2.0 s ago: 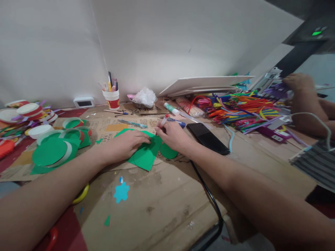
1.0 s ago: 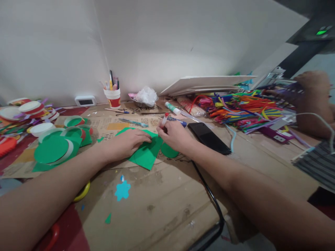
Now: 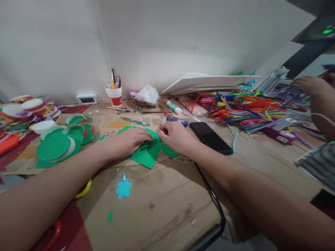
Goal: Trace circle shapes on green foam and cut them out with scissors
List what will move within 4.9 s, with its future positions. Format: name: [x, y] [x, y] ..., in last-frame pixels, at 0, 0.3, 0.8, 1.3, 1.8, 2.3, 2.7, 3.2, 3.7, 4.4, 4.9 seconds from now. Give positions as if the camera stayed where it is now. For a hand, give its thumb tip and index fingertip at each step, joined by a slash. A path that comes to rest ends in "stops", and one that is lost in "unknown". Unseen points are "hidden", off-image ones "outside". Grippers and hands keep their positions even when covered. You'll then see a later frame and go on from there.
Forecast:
green foam sheet with traced circles: [144, 147] [144, 147] [144, 147] [144, 148] [144, 147] [144, 148] [143, 148] [140, 143] [138, 141] stops
left hand: [144, 142]/[153, 143] [143, 142]/[154, 142] [139, 142]/[151, 141] [137, 142]/[152, 141] [137, 142]/[151, 142] [142, 145]/[154, 145] [141, 145]/[153, 145] [149, 148]/[155, 148] [151, 153]/[154, 151] stops
right hand: [160, 131]/[161, 138] [159, 132]/[159, 139] [158, 134]/[158, 141] [155, 135]/[155, 142] [152, 133]/[152, 140] [159, 122]/[159, 128] [157, 127]/[157, 133] [158, 128]/[157, 134] [158, 125]/[157, 130] [156, 126]/[155, 131] [155, 126]/[154, 130]

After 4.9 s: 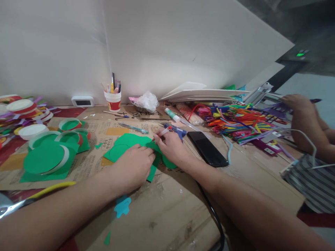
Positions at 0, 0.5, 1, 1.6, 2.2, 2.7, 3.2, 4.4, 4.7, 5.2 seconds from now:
pink pen with red end: [163, 132] [165, 129] [162, 124] [162, 129] [161, 129] [159, 131] [157, 131] [161, 129] stops
green foam sheet with traced circles: [137, 149] [137, 149] [137, 149] [136, 150] [136, 150] [136, 150] [135, 149] [135, 150] [136, 150] [143, 157]
left hand: [150, 164]/[153, 162] [149, 163]/[153, 161] [148, 164]/[152, 162] [148, 165]/[152, 163] [149, 165]/[154, 163] [149, 166]/[154, 162] [148, 166]/[154, 161] [149, 165]/[153, 162] [147, 162]/[153, 159] [141, 148]/[150, 148]
right hand: [155, 135]/[154, 139] [156, 131]/[154, 137] [152, 127]/[152, 132] [154, 133]/[155, 137] [153, 133]/[154, 138] [151, 134]/[151, 138] [148, 135]/[148, 140] [152, 130]/[153, 135] stops

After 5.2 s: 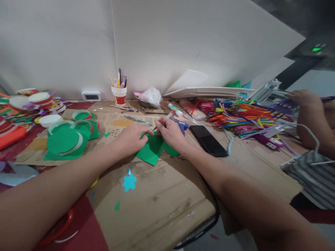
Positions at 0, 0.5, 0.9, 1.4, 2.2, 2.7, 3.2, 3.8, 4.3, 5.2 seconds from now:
pink pen with red end: [164, 121] [164, 120] [164, 120] [161, 121] [159, 123] [158, 123] [158, 123] [165, 118] [167, 117] [161, 121]
green foam sheet with traced circles: [147, 144] [141, 138] stops
left hand: [146, 136]/[154, 137] [162, 155]/[159, 151] [173, 170]/[162, 155] [172, 170]/[163, 153] [172, 170]/[163, 152] [172, 170]/[163, 151] [172, 171]/[164, 151] [172, 169]/[162, 154] [170, 163]/[162, 150] [172, 169]/[162, 152]
right hand: [157, 123]/[157, 127] [155, 123]/[156, 127] [155, 123]/[155, 128] [153, 126]/[152, 130] [151, 128]/[151, 132] [150, 129]/[151, 133] [150, 130]/[150, 134] [154, 122]/[155, 127] [157, 122]/[157, 126] [152, 126]/[153, 130]

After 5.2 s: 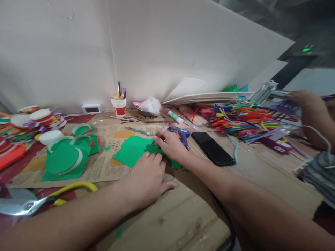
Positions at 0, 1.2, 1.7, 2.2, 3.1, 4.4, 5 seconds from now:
pink pen with red end: [163, 131] [161, 132] [163, 130] [176, 126] [171, 135] [165, 142] [165, 142]
green foam sheet with traced circles: [141, 152] [141, 151] [141, 151] [142, 152] [148, 156] stops
left hand: [178, 183]/[166, 164] [178, 182]/[167, 162] [177, 182]/[167, 163] [178, 180]/[165, 164] [150, 147]/[158, 149] [145, 147]/[157, 141] [145, 149]/[158, 147]
right hand: [154, 136]/[155, 141] [153, 139]/[153, 143] [154, 136]/[155, 141] [165, 130]/[164, 133] [162, 139]/[162, 144] [154, 147]/[154, 152] [155, 147]/[155, 152]

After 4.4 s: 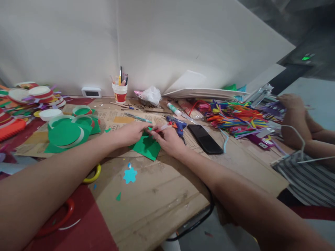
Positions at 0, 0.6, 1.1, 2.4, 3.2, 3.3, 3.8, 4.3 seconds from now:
pink pen with red end: [162, 128] [162, 128] [164, 127] [167, 126] stops
left hand: [143, 132]/[155, 128] [143, 134]/[155, 133] [142, 136]/[153, 137] [143, 138]/[154, 138] stops
right hand: [151, 132]/[151, 136] [153, 132]/[152, 136] [153, 133]/[152, 137] [159, 133]/[159, 138] [161, 131]/[161, 135] [161, 131]/[161, 135] [157, 133]/[158, 138] [158, 133]/[158, 138]

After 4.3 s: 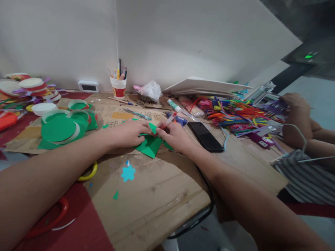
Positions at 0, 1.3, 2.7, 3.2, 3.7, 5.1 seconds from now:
pink pen with red end: [167, 122] [175, 116] [172, 118] [172, 118] [172, 122] [163, 126]
left hand: [143, 137]/[154, 136] [141, 137]/[154, 136] [139, 135]/[153, 134] [140, 135]/[154, 134] [138, 137]/[153, 136] [134, 122]/[140, 124]
right hand: [157, 130]/[158, 135] [165, 118]/[164, 121] [163, 118]/[158, 119] [163, 118]/[158, 119] [164, 117]/[159, 118] [156, 125]/[153, 129]

